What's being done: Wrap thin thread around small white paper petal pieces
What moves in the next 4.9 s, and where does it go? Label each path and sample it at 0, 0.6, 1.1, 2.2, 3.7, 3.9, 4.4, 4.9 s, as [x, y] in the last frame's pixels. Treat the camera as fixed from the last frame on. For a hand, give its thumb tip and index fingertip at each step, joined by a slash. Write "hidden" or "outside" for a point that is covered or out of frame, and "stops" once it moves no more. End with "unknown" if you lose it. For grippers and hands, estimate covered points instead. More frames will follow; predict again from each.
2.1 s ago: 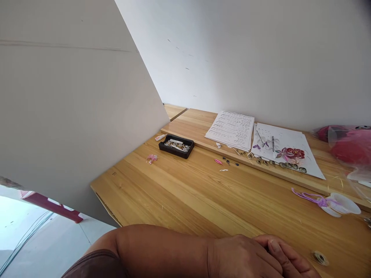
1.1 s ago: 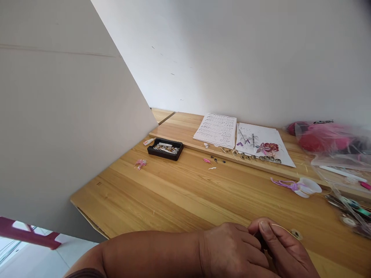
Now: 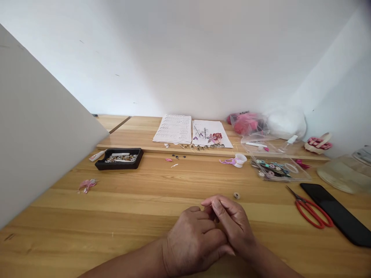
thin gold wire thread: [216, 203] [217, 217] [210, 207] [207, 199] [208, 198] [208, 195] [200, 195] [190, 206]
left hand: [237, 253]/[226, 242] outside/[225, 246] [238, 266]/[223, 248] [197, 204]/[207, 186] [203, 200]/[208, 200] [202, 195]/[203, 197] [197, 190]/[196, 197] [193, 185]/[190, 192]
right hand: [212, 200]/[202, 208] [215, 216]/[202, 216] [222, 188]/[209, 195] [205, 207]/[205, 204] [211, 199]/[212, 205] [214, 197]/[213, 201] [205, 210]/[200, 190] [195, 226]/[197, 240]

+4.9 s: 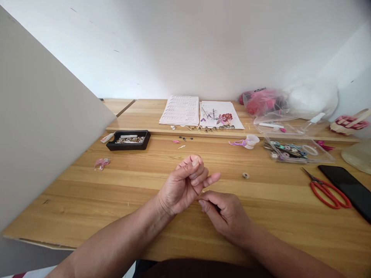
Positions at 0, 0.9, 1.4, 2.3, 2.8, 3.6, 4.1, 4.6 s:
thin gold wire thread: [198, 181] [201, 198] [208, 165] [214, 173] [207, 170] [191, 186] [204, 186] [205, 183]
left hand: [202, 161]/[198, 168] [206, 178]/[206, 181] [205, 163]/[202, 168] [207, 176]/[209, 180] [192, 165]/[191, 170] [178, 181]/[178, 190] [202, 174]/[205, 176] [200, 178]/[204, 186]
right hand: [203, 200]/[205, 212] [200, 225]/[201, 235] [223, 175]/[215, 171] [221, 175]/[222, 179] [221, 172]/[223, 178] [206, 191]/[208, 195] [207, 187]/[208, 191] [209, 185]/[210, 189]

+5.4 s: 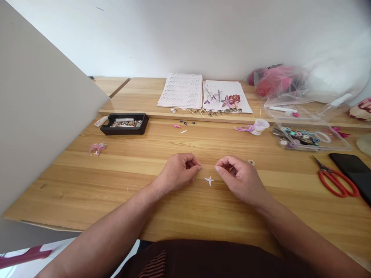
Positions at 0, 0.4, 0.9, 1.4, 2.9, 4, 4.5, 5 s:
thin gold wire thread: [208, 168] [201, 166] [199, 162] [199, 158] [206, 163] stops
small white paper petal: [208, 179] [208, 180] [202, 187] [205, 237] [207, 163] stops
left hand: [201, 168]/[200, 171] [200, 166]/[199, 168] [198, 162]/[197, 163] [199, 160]/[196, 162] [208, 162]/[203, 164] [211, 165]/[206, 167] stops
right hand: [216, 168]/[217, 171] [208, 183]/[207, 181] [206, 189]/[202, 187] [206, 257]/[204, 232] [206, 163]/[209, 163] [208, 163]/[210, 166] [208, 162]/[208, 162] [208, 162]/[210, 165]

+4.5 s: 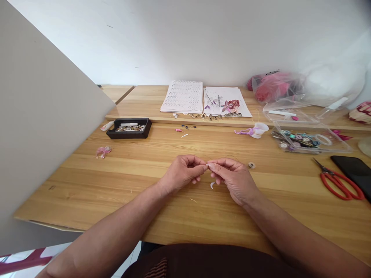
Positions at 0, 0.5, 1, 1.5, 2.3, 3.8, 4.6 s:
right hand: [209, 164]/[209, 164] [209, 164]/[211, 167] [209, 165]/[210, 167] [211, 163]/[210, 167] [210, 164]/[210, 168] [217, 163]/[211, 157] [213, 168]/[209, 156]

